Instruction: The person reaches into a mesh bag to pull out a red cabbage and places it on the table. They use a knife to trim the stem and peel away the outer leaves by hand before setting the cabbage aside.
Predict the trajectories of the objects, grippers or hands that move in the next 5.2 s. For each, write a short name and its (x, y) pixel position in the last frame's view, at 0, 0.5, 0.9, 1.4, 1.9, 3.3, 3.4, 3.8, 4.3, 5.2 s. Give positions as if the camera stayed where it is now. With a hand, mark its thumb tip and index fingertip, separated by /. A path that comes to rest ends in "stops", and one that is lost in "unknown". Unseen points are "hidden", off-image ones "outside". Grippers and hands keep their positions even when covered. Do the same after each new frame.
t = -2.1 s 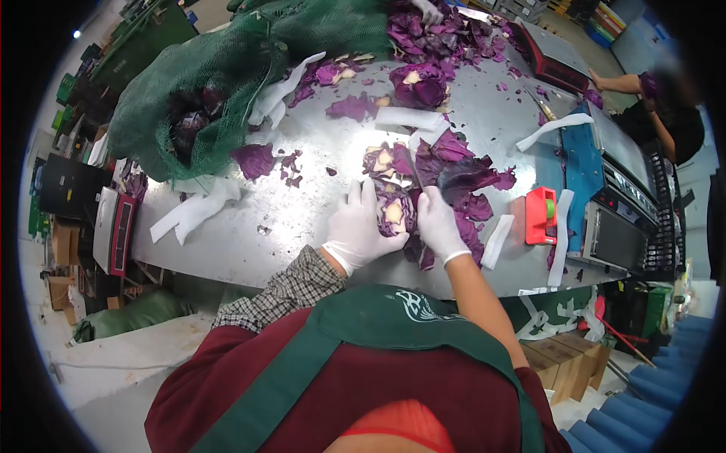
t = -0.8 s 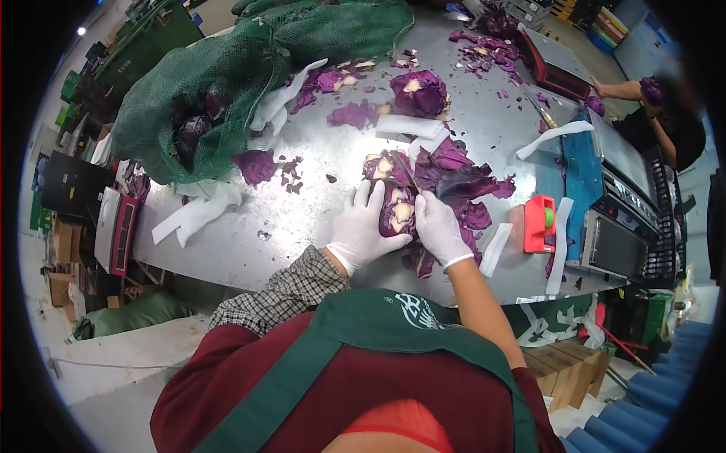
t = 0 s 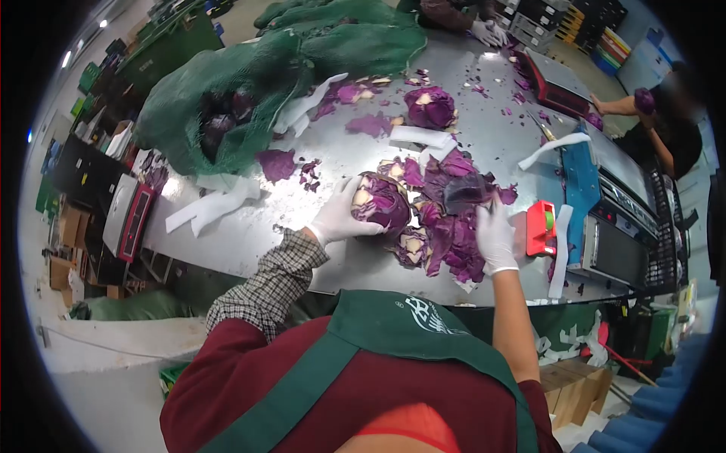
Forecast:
red cabbage: (380, 206) (397, 198) (388, 195) (412, 208) (418, 205) (403, 225) (405, 224) (406, 226) (354, 222) (362, 206)
curved knife with yellow handle: (490, 204) (405, 179) (470, 206) (428, 198) (428, 171) (422, 200) (425, 200) (444, 192) (437, 172) (388, 186)
left hand: (380, 231)/(360, 177) (402, 222)/(388, 166) (394, 213)/(371, 161) (412, 233)/(396, 176) (418, 225)/(404, 174) (399, 247)/(399, 190) (403, 248)/(406, 191) (411, 251)/(410, 200) (357, 253)/(333, 206) (362, 226)/(330, 197)
right hand: (480, 206)/(488, 194) (408, 209)/(417, 199) (451, 216)/(456, 214) (432, 211)/(442, 196) (438, 179)/(441, 189) (409, 214)/(426, 203) (420, 214)/(431, 205) (434, 214)/(440, 213) (415, 200)/(435, 179) (374, 222)/(396, 192)

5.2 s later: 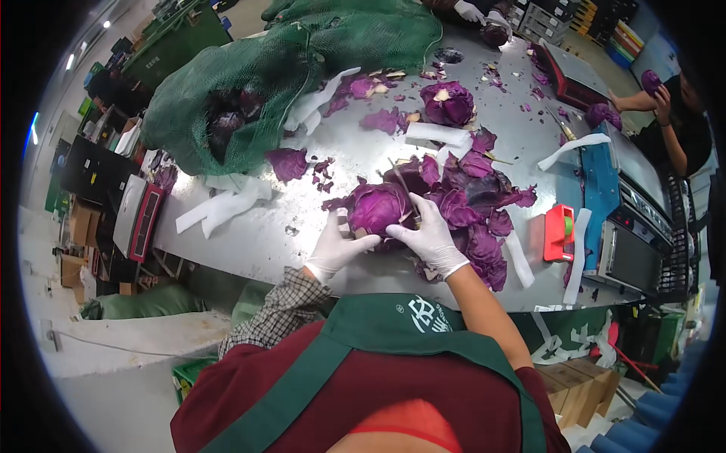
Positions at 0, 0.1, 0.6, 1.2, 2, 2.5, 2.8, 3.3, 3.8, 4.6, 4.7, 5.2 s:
red cabbage: (378, 212) (378, 211) (387, 204) (396, 229) (390, 241) (394, 238) (395, 235) (391, 246) (394, 227) (393, 220) (394, 219) (400, 213)
curved knife with yellow handle: (405, 190) (405, 190) (415, 197) (415, 201) (391, 225) (415, 200) (391, 195) (445, 183) (417, 216) (420, 208) (419, 207) (418, 199)
left hand: (378, 235)/(345, 202) (366, 224)/(322, 188) (396, 222)/(364, 180) (400, 259)/(376, 207) (401, 269)/(381, 220) (398, 269)/(382, 221) (402, 264)/(382, 217) (389, 277)/(371, 224) (397, 254)/(373, 200) (396, 245)/(375, 195) (398, 246)/(376, 194) (413, 236)/(379, 195)
right hand: (391, 229)/(413, 196) (392, 225)/(411, 195) (418, 203)/(418, 190) (427, 220)/(428, 210) (413, 230)/(421, 226) (410, 226)/(417, 209) (410, 209)/(418, 206) (440, 199)/(447, 191) (407, 245)/(416, 227) (410, 236)/(412, 216) (416, 238)/(413, 218) (420, 227)/(419, 216)

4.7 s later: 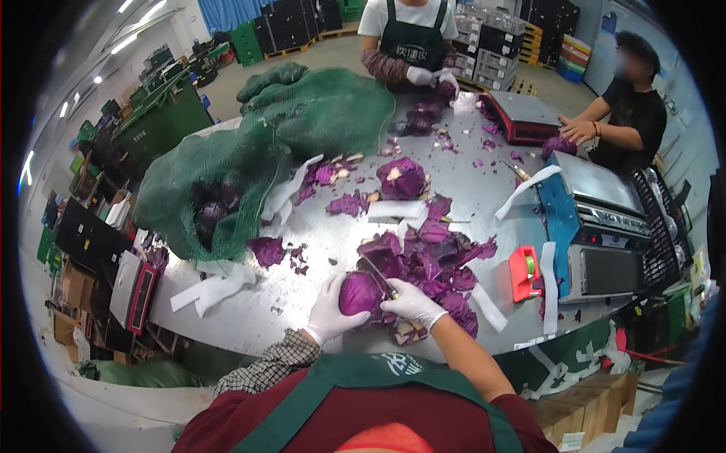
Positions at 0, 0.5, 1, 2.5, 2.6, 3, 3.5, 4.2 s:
red cabbage: (360, 293) (364, 288) (355, 289) (337, 296) (335, 294) (345, 304) (357, 288) (342, 298)
curved knife with yellow handle: (380, 280) (380, 273) (373, 268) (363, 285) (377, 277) (370, 288) (373, 281) hidden
left hand: (365, 315)/(342, 274) (377, 306)/(344, 274) (370, 303)/(339, 278) (333, 287)/(324, 276) (325, 283)/(323, 276) (324, 291)/(341, 293) (366, 306)/(338, 266) (349, 322)/(322, 282)
right hand: (380, 307)/(378, 289) (384, 297)/(383, 287) (375, 293)/(374, 277) (369, 303)/(373, 293) (373, 297)/(374, 295) (363, 316)/(377, 284) (370, 294)/(380, 269) (406, 253)/(409, 267)

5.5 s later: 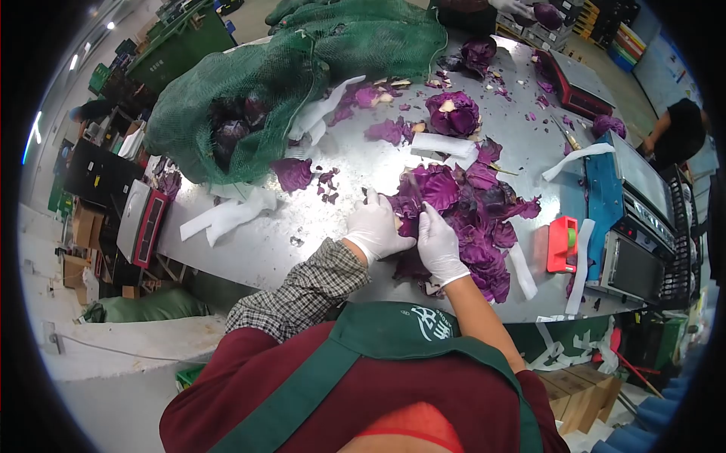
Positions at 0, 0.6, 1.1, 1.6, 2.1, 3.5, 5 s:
red cabbage: (397, 220) (398, 221) (386, 229) (365, 246) (365, 246) (353, 248) (327, 227)
curved knife with yellow handle: (420, 204) (404, 199) (397, 207) (390, 215) (382, 224) (394, 205) (450, 177)
left hand: (408, 240)/(375, 203) (409, 241)/(376, 206) (394, 252)/(363, 210) (365, 283)/(344, 228) (371, 261)/(353, 223) (353, 285)/(348, 223) (298, 210)/(329, 200)
right hand: (421, 215)/(424, 203) (417, 220)/(424, 204) (433, 215)/(437, 207) (398, 233)/(415, 193) (391, 249)/(393, 226) (394, 230)/(397, 230) (441, 195)/(443, 193)

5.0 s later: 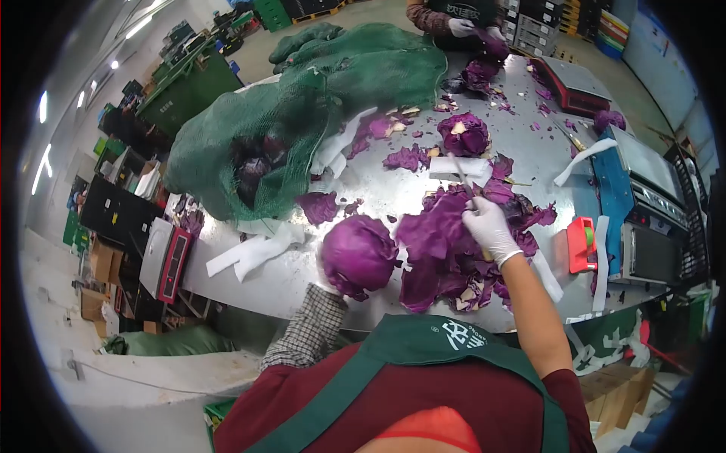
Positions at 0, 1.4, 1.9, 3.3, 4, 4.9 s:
red cabbage: (358, 255) (392, 243) (377, 232) (296, 241) (331, 199) (513, 139)
curved knife with yellow handle: (470, 195) (428, 201) (470, 200) (511, 224) (475, 240) (494, 231)
left hand: (330, 240)/(358, 229) (357, 224)/(393, 217) (342, 227)/(377, 219) (304, 239)/(273, 227) (314, 186)/(322, 181) (375, 119)/(365, 116)
right hand: (464, 213)/(465, 211) (418, 222)/(418, 221) (456, 225)/(457, 218) (497, 240)/(497, 231) (468, 262)/(465, 261) (483, 260)/(479, 256)

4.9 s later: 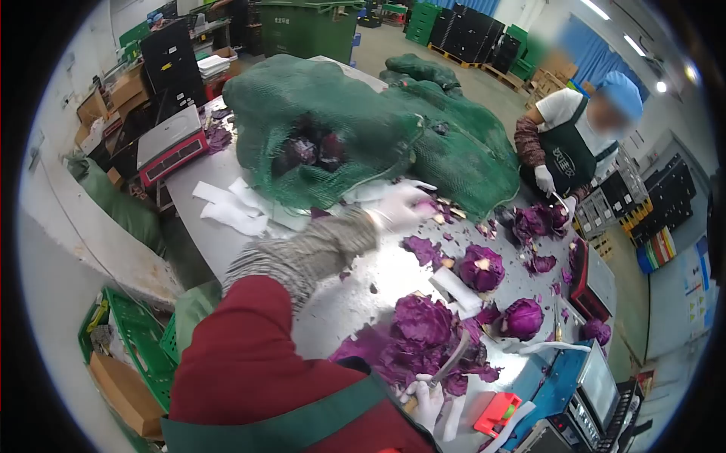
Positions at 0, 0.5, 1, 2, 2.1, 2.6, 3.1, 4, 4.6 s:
curved knife with yellow handle: (446, 368) (403, 350) (385, 350) (375, 351) (375, 349) (356, 341) (349, 315) (365, 298) (375, 323)
red cabbage: (297, 154) (309, 142) (289, 174) (320, 221) (317, 249) (329, 291) (338, 289) (333, 290) (341, 321)
left hand: (435, 216)/(428, 203) (315, 150)/(312, 146) (308, 186)/(304, 176) (330, 228)/(329, 205) (330, 243)/(331, 223) (324, 311)/(329, 249) (341, 309)/(335, 257) (326, 306)/(328, 254) (335, 345)/(329, 291)
right hand: (421, 383)/(419, 377) (379, 365)/(381, 361) (365, 361)/(367, 358) (351, 366)/(355, 361) (352, 366)/(356, 361) (350, 350)/(359, 342) (345, 332)/(352, 329) (354, 316)/(362, 312) (362, 340)/(368, 329)

